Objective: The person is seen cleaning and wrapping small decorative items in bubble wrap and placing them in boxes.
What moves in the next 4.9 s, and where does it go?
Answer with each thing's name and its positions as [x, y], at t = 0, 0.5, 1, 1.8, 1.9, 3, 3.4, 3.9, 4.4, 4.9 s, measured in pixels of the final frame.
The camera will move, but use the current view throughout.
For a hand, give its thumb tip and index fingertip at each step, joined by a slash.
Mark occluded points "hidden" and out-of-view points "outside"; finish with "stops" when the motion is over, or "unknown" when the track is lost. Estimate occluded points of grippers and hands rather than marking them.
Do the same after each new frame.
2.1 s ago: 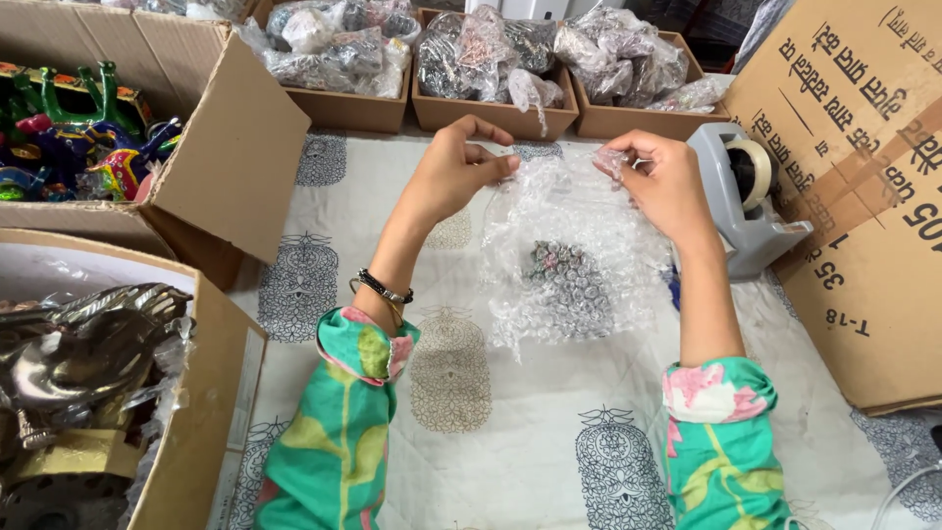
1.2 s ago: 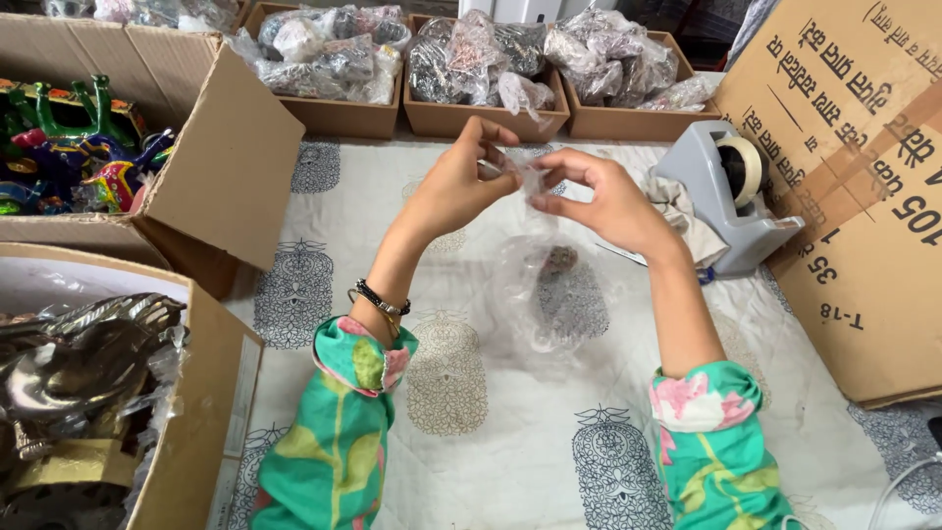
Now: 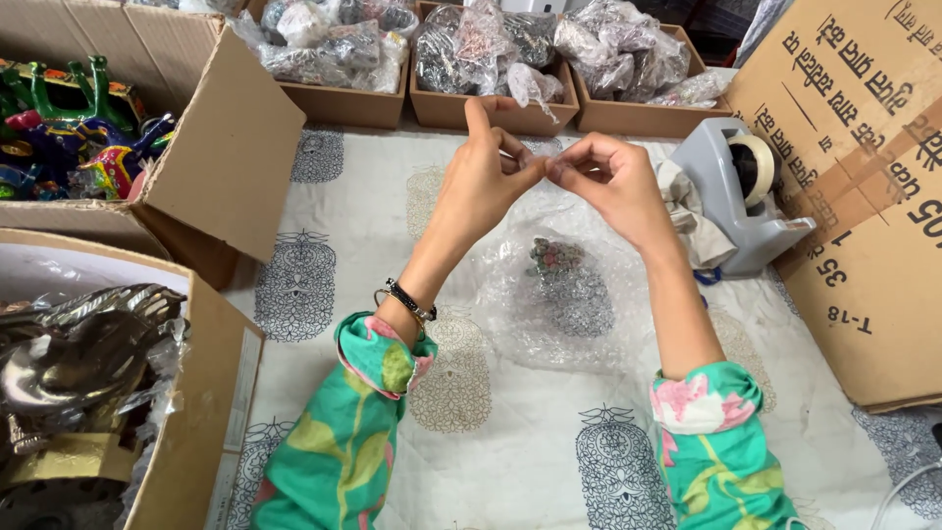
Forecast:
clear bubble wrap sheet: [562, 280] [561, 282] [562, 283] [556, 283] [559, 290] [586, 277] [573, 273] [573, 269] [575, 284] [584, 288]
left hand: [549, 162]/[505, 105] [539, 161]/[504, 111] [543, 153]/[494, 126] [552, 158]/[520, 130] [551, 153]/[525, 125] [564, 153]/[540, 122] [565, 158]/[536, 139] [579, 157]/[536, 141] [542, 146]/[516, 133] [550, 153]/[556, 154]
right hand: [554, 170]/[558, 162] [560, 154]/[559, 144] [560, 155]/[563, 148] [583, 139]/[580, 135] [584, 138]/[582, 133] [603, 123]/[606, 118] [584, 130]/[586, 126] [596, 121]/[596, 123] [587, 128]/[590, 127] [576, 136]/[581, 134]

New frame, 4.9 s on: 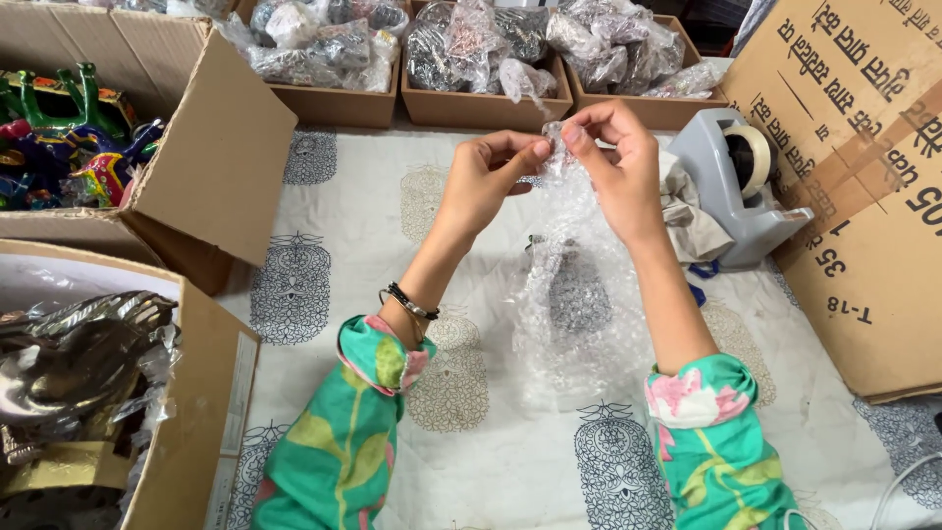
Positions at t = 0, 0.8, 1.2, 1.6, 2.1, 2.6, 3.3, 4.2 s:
clear bubble wrap sheet: [580, 283] [592, 273] [587, 274] [582, 279] [586, 279] [590, 288] [573, 269] [543, 312]
left hand: [543, 147]/[549, 148] [561, 150]/[549, 114] [544, 150]/[515, 146] [535, 146]/[513, 146] [562, 170]/[549, 165] [598, 202]/[586, 199] [545, 161]/[521, 142] [502, 122]/[487, 122]
right hand: [569, 129]/[574, 127] [596, 124]/[597, 129] [597, 122]/[603, 128] [602, 121]/[607, 124] [589, 130]/[598, 133] [603, 135]/[612, 137] [577, 140]/[573, 134] [508, 222]/[503, 193]

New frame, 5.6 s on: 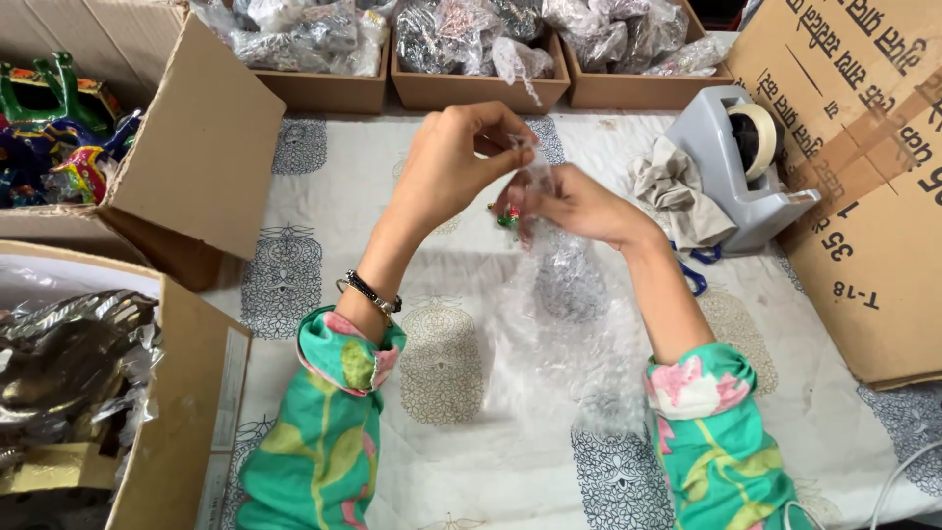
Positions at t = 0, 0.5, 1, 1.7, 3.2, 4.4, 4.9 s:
clear bubble wrap sheet: [567, 317] [558, 294] [564, 295] [566, 282] [576, 278] [563, 241] [547, 247]
scrap of clear tape: [521, 144] [507, 134] [515, 137] [492, 111] outside hidden hidden
left hand: [528, 153]/[521, 142] [512, 135]/[510, 120] [540, 144]/[506, 141] [478, 106]/[496, 66] outside [543, 198]/[541, 180] [536, 178]/[533, 170]
right hand: [514, 190]/[502, 206] [534, 152]/[521, 161] [557, 135]/[550, 132] [552, 137]/[547, 133] [545, 143]/[540, 140] [606, 93]/[596, 97] [599, 105]/[599, 106]

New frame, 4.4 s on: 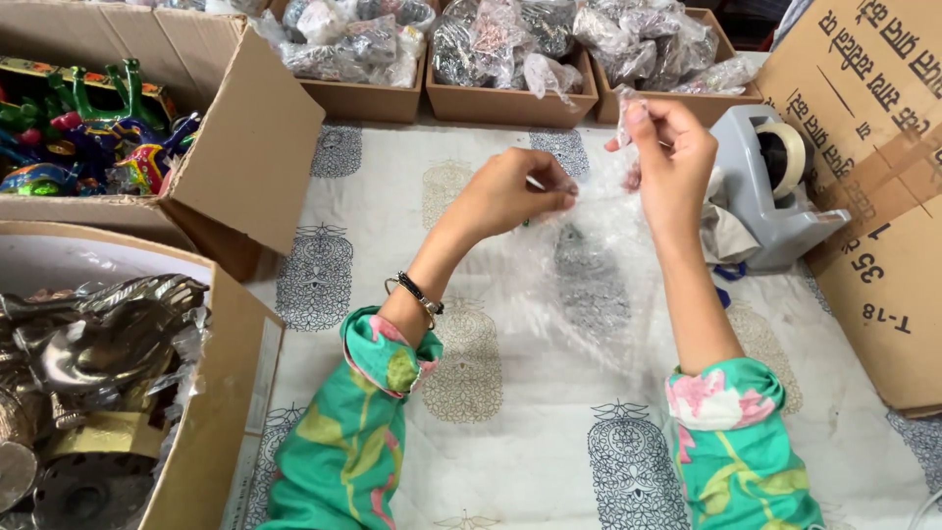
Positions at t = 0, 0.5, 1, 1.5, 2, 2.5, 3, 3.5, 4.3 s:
clear bubble wrap sheet: [586, 250] [570, 256] [564, 265] [584, 242] [582, 251] [566, 253] [533, 261] [557, 266] [560, 262]
left hand: [568, 208]/[567, 191] [562, 188]/[559, 180] [560, 180]/[553, 178] [556, 168]/[541, 122] [542, 194]/[532, 125] [511, 191]/[507, 145] [505, 169]/[500, 130] [535, 193]/[524, 146] [547, 206]/[541, 178]
right hand: [634, 107]/[624, 111] [627, 120]/[627, 121] [550, 177]/[580, 95] [592, 151]/[585, 138] [596, 149]/[597, 131] [604, 170]/[580, 168] [652, 141]/[638, 116] [592, 185]/[590, 170] [605, 177]/[600, 161]

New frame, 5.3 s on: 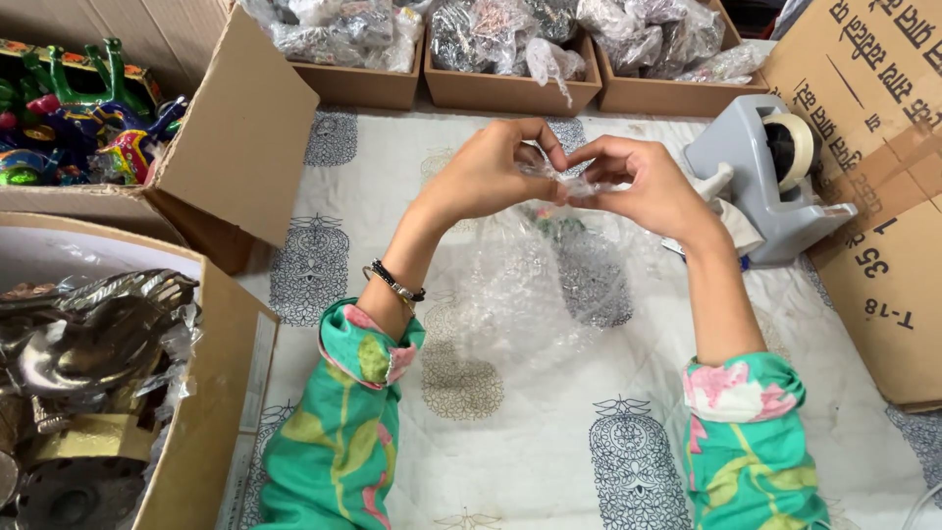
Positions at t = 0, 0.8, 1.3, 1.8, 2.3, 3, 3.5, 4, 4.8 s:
clear bubble wrap sheet: [537, 272] [545, 262] [556, 268] [588, 255] [573, 241] [583, 271] [556, 282] [557, 275] [564, 297]
left hand: [560, 195]/[553, 170] [584, 216]/[578, 188] [589, 201]/[569, 199] [595, 183]/[585, 186] [541, 127]/[532, 95] [528, 205]/[507, 133] [544, 198]/[542, 145] [561, 200]/[559, 157] [569, 213]/[553, 156]
right hand: [582, 205]/[568, 168] [612, 181]/[599, 167] [604, 186]/[594, 170] [612, 189]/[612, 178] [652, 167]/[638, 158] [611, 194]/[597, 185] [584, 210]/[575, 149] [610, 154]/[609, 153] [580, 193]/[577, 177]

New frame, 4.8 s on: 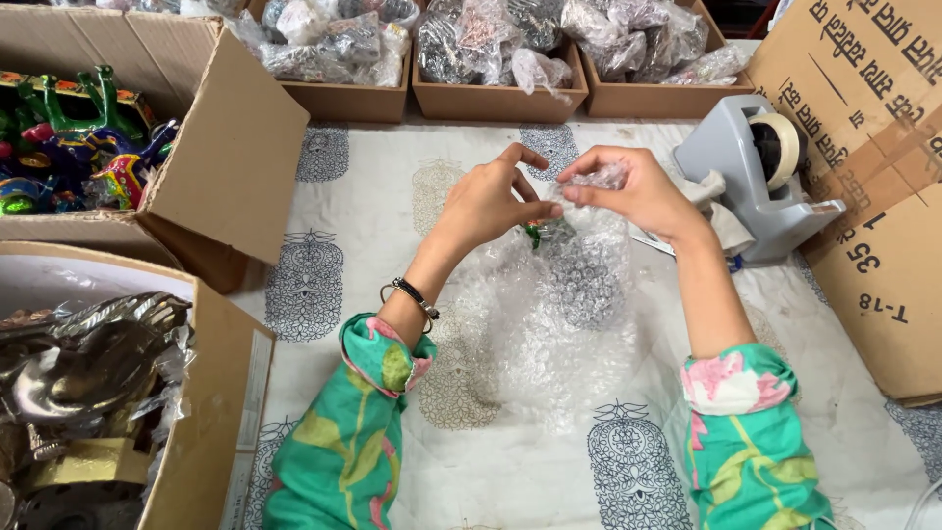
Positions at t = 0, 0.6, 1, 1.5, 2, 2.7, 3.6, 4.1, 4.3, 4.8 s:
clear bubble wrap sheet: [556, 302] [573, 289] [559, 284] [562, 292] [563, 298] [542, 293] [550, 293] [561, 284] stops
left hand: [558, 218]/[540, 163] [562, 213]/[546, 161] [561, 188]/[542, 186] [547, 172]/[539, 172] [533, 170]/[538, 171] [532, 168]/[530, 177] [506, 203]/[500, 200] [528, 183]/[525, 181] [539, 181]/[526, 176] [539, 187]/[538, 180]
right hand: [567, 198]/[564, 183] [574, 184]/[580, 167] [571, 179]/[583, 165] [573, 182]/[589, 174] [572, 184]/[587, 173] [559, 200]/[563, 197] [559, 215]/[558, 191] [547, 204]/[546, 202] [550, 208]/[549, 208] [547, 196]/[544, 194]

